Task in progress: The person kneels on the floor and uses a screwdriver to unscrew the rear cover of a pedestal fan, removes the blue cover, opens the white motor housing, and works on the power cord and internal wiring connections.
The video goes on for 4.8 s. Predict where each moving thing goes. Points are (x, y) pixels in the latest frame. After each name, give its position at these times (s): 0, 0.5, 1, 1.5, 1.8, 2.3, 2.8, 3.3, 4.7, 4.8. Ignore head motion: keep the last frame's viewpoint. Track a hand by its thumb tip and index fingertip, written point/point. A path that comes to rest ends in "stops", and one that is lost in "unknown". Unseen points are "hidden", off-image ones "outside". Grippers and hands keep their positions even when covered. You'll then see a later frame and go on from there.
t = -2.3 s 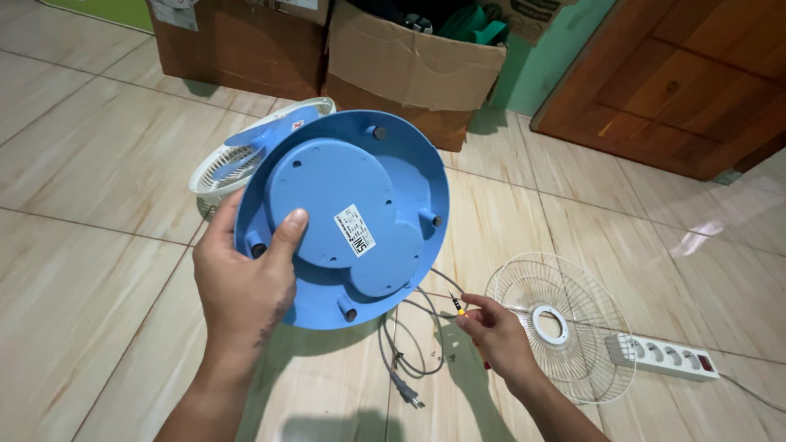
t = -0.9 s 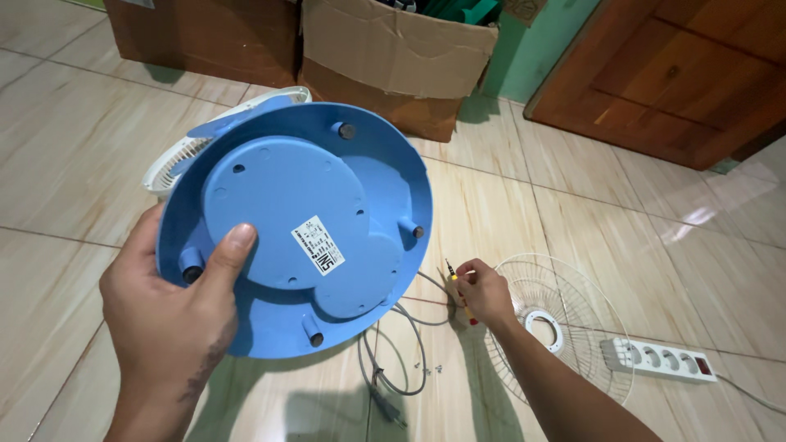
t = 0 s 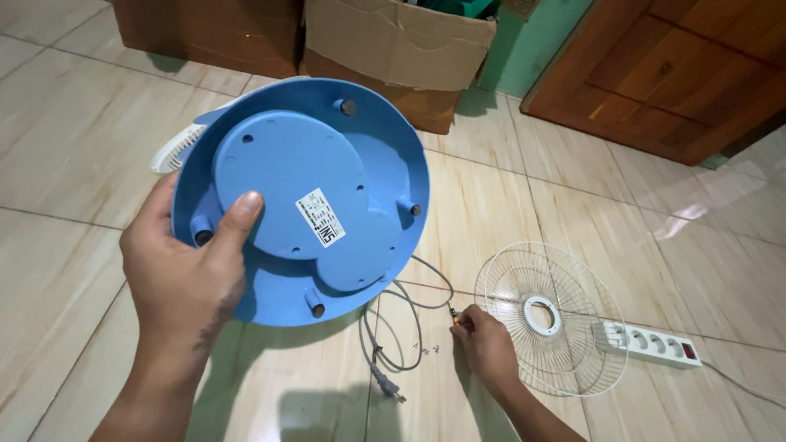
round blue plastic base cover: (302, 201) (293, 202) (328, 207) (327, 205) (324, 202) (327, 198) (338, 190) (381, 202) (445, 209) (444, 210)
white fan body with blue blades and cord: (187, 141) (218, 127) (248, 114) (243, 113) (243, 112) (228, 117) (235, 135) (292, 162) (326, 174) (326, 174)
yellow and red screwdriver: (459, 323) (455, 309) (449, 311) (450, 310) (452, 312) (456, 318) (466, 332) stops
left hand: (253, 199)/(224, 171) (262, 201)/(231, 169) (287, 199)/(257, 167) (286, 196)/(254, 163) (282, 190)/(253, 161) (281, 184)/(254, 156) (290, 183)/(266, 153) (306, 190)/(343, 184) (394, 195)/(418, 172) (391, 192)/(416, 173)
right hand: (454, 330)/(464, 324) (449, 320)/(461, 313) (444, 321)/(455, 317) (446, 319)/(458, 315) (444, 280)/(461, 274) (349, 241)/(391, 175) (305, 247)/(348, 123) (333, 240)/(400, 125) (421, 250)/(482, 139) (420, 250)/(480, 140)

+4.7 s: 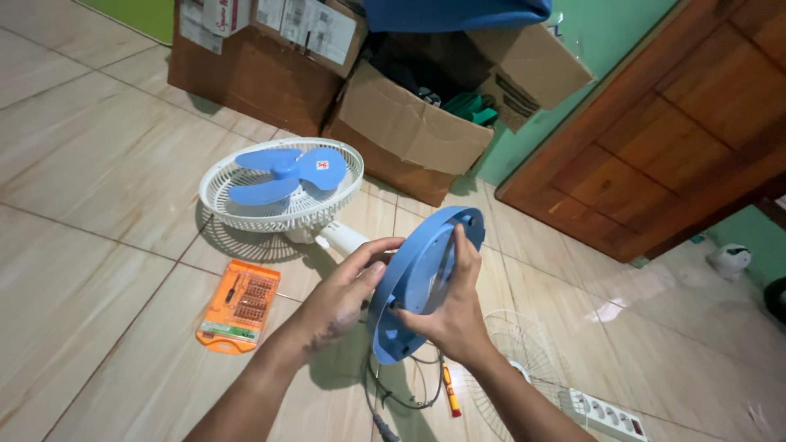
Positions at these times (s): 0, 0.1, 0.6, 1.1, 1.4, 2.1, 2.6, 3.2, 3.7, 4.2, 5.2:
round blue plastic base cover: (425, 280) (423, 280) (405, 282) (404, 279) (401, 281) (403, 288) (404, 287) (404, 289) (402, 290) (402, 290) (408, 292)
left hand: (385, 261)/(406, 244) (382, 258)/(404, 244) (352, 250)/(381, 245) (354, 257)/(382, 239) (349, 264)/(374, 243) (359, 257)/(388, 261) (360, 265)/(387, 294) (354, 261)/(390, 275) (348, 261)/(382, 272) (348, 269)/(366, 257) (362, 276)/(371, 250)
right hand: (397, 315)/(463, 225) (396, 314)/(461, 226) (369, 313)/(440, 227) (370, 313)/(436, 222) (368, 312)/(439, 219) (375, 306)/(433, 224) (379, 299)/(442, 219) (372, 311)/(434, 224) (367, 311)/(429, 225) (368, 311)/(431, 224) (378, 317)/(434, 226)

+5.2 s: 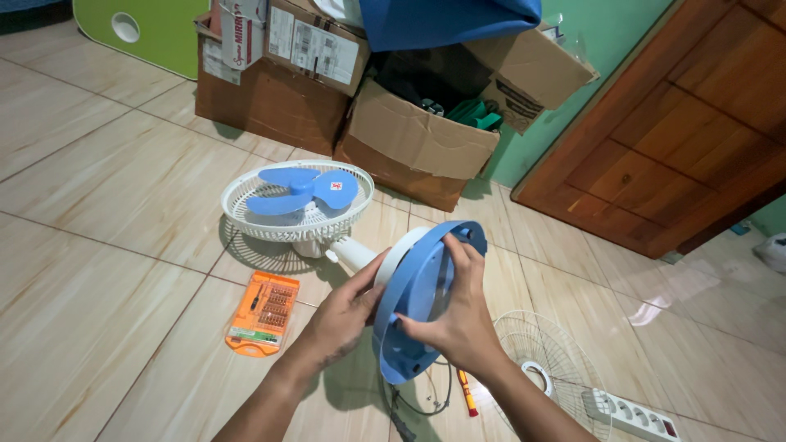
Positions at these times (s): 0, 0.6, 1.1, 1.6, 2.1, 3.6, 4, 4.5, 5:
round blue plastic base cover: (426, 297) (429, 302) (439, 303) (451, 309) (475, 321) (415, 312) (413, 321) (414, 328) (403, 330)
white fan body with blue blades and cord: (338, 247) (340, 246) (343, 245) (342, 244) (345, 244) (330, 222) (324, 217) stops
left hand: (382, 284)/(390, 259) (378, 279)/(382, 252) (373, 275)/(376, 249) (370, 272)/(371, 246) (364, 271)/(361, 243) (343, 266)/(344, 245) (333, 267)/(333, 250) (325, 278)/(326, 259) (315, 285)/(318, 262)
right hand: (399, 323)/(448, 232) (405, 332)/(453, 240) (415, 332)/(466, 241) (430, 342)/(485, 249) (456, 353)/(509, 258) (402, 333)/(447, 251) (402, 342)/(446, 261) (405, 342)/(449, 263) (383, 342)/(431, 255)

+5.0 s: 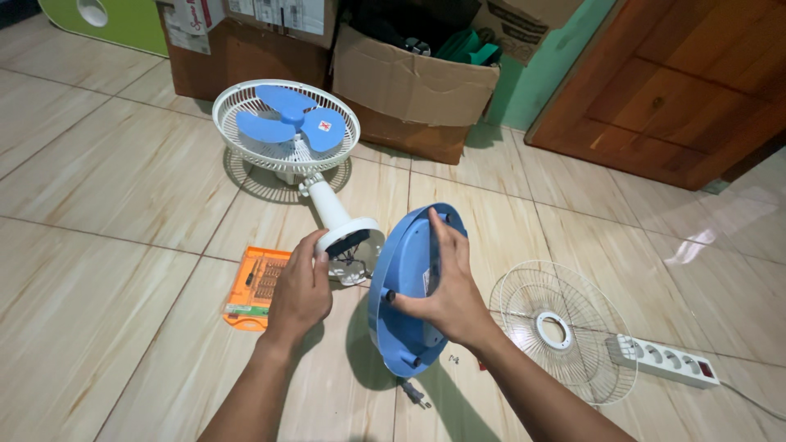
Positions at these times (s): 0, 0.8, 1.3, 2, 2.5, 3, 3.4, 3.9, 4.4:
round blue plastic base cover: (415, 290) (419, 288) (408, 285) (411, 275) (408, 270) (398, 255) (402, 240) (432, 237) (371, 271)
left hand: (322, 253)/(323, 230) (311, 263)/(311, 231) (308, 252)/(303, 225) (371, 262)/(361, 226) (335, 250)/(334, 227) (301, 229)/(321, 221) (307, 232)/(317, 217) (329, 237)/(334, 228) (282, 230)/(313, 218)
right hand: (396, 303)/(437, 210) (395, 300)/(433, 212) (384, 302)/(420, 210) (378, 287)/(417, 200) (465, 242)/(489, 202) (482, 253)/(478, 238) (471, 263)/(475, 244) (506, 249)/(508, 233) (439, 300)/(420, 272)

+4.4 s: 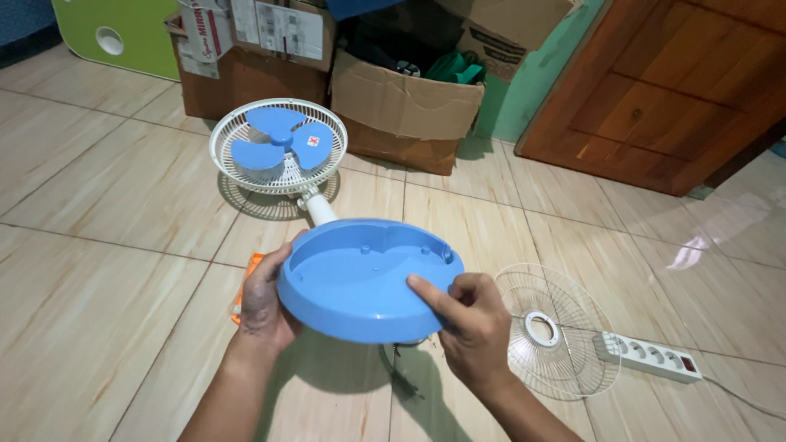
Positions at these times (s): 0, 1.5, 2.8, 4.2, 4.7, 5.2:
round blue plastic base cover: (370, 280) (366, 271) (495, 293) (514, 326) (503, 332) (508, 334)
left hand: (285, 243)/(314, 231) (276, 247)/(279, 231) (455, 314)/(430, 269) (455, 339)/(436, 298) (447, 343)/(429, 299) (450, 344)/(433, 302)
right hand: (435, 306)/(415, 279) (459, 284)/(447, 280) (538, 309)/(551, 292) (526, 351)/(548, 315) (507, 366)/(525, 328) (518, 364)/(534, 324)

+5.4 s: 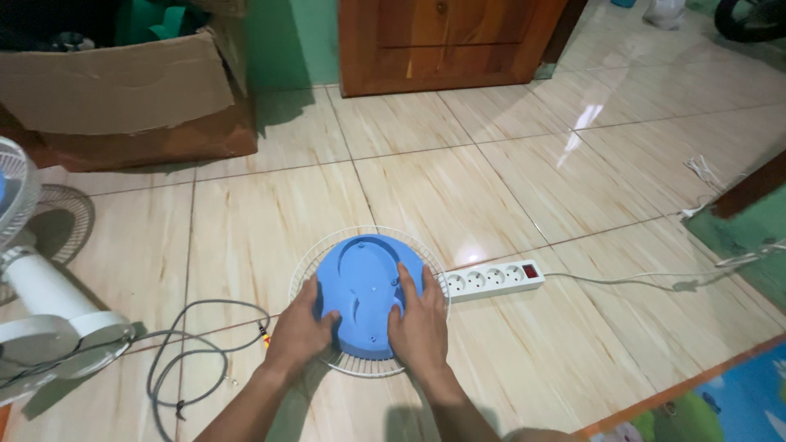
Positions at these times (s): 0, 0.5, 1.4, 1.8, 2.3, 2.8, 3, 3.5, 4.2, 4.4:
round blue plastic base cover: (371, 296) (351, 281) stops
white fan body with blue blades and cord: (27, 270) (27, 270) (27, 270) (35, 269) (48, 273) (56, 257) (74, 243) (89, 221) (92, 229) (82, 237)
left hand: (335, 315)/(311, 275) (271, 295)/(261, 247) (120, 325)/(115, 293) (97, 353)/(65, 334) (117, 332)/(111, 316) (82, 307)/(47, 289) (117, 300)/(86, 280) (136, 293)/(119, 271) (142, 297)/(127, 275) (115, 305)/(103, 281)
right hand: (396, 307)/(404, 263) (337, 302)/(333, 251) (208, 304)/(192, 253) (130, 328)/(112, 284) (144, 297)/(136, 278) (147, 231)/(145, 223) (134, 198)/(137, 192) (135, 161)/(142, 160) (168, 161)/(169, 157) (148, 194)/(154, 168)

